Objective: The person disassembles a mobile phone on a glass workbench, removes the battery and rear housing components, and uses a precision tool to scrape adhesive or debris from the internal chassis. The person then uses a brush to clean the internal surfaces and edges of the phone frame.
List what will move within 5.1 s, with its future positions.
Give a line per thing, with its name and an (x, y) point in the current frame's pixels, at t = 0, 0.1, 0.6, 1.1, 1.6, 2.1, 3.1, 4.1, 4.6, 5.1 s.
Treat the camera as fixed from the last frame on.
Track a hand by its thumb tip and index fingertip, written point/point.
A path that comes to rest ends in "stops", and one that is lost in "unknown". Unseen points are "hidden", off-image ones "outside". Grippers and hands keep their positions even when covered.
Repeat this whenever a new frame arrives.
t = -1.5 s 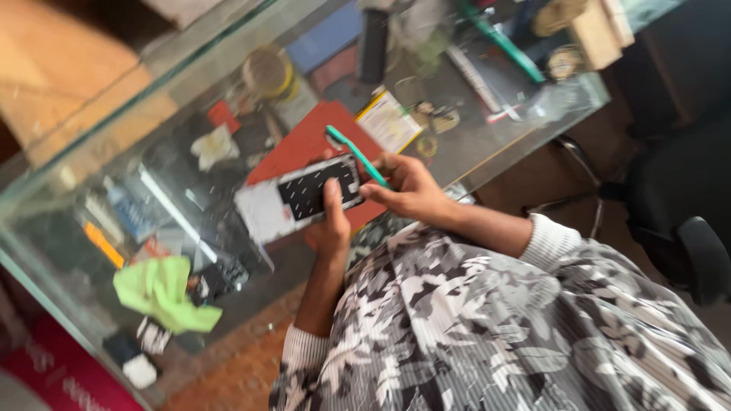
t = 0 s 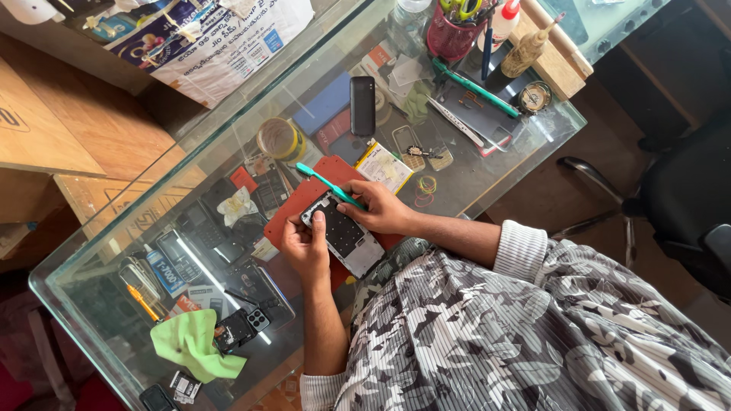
opened phone chassis: (342, 234) (342, 234) (339, 232) (339, 231) (336, 227) (332, 229) (325, 226) stops
green toothbrush: (332, 188) (332, 186) (332, 184) (333, 182) (341, 203) (395, 259) (402, 130) (381, 160) stops
left hand: (318, 215)/(313, 218) (318, 214)/(312, 214) (312, 214)/(309, 212) (309, 210)/(305, 212) (304, 208)/(299, 213) (301, 210)/(297, 216) (294, 210)/(290, 213) (294, 209)/(290, 209) stops
right hand: (341, 209)/(337, 197) (340, 208)/(336, 194) (339, 207)/(335, 191) (340, 204)/(331, 180) (362, 216)/(335, 194) (427, 263)/(392, 244) (445, 161)/(423, 133) (511, 372)/(553, 347) (520, 365)/(546, 341) (376, 170)/(382, 153)

